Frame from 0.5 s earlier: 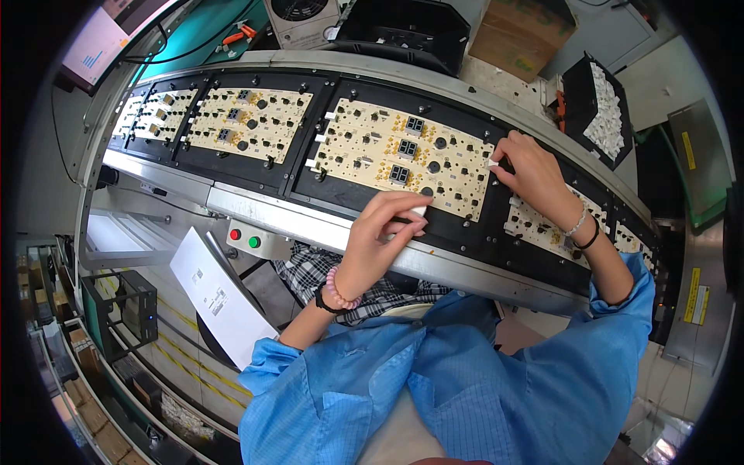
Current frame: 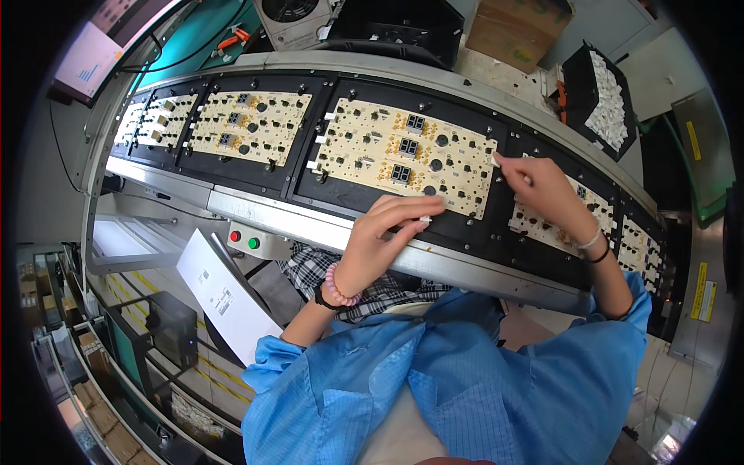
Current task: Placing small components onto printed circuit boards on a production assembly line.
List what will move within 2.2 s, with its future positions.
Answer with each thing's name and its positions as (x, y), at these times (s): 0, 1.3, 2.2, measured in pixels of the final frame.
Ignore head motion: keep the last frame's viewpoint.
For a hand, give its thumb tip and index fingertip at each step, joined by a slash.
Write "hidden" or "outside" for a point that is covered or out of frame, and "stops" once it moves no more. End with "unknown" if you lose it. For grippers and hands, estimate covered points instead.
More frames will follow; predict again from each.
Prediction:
small white connector: (425, 219) (491, 188) (492, 186)
left hand: (422, 229)/(437, 209) (484, 193)/(487, 182) (478, 193)/(486, 183)
right hand: (506, 170)/(500, 164) (565, 162)/(546, 164) (552, 159)/(535, 159)

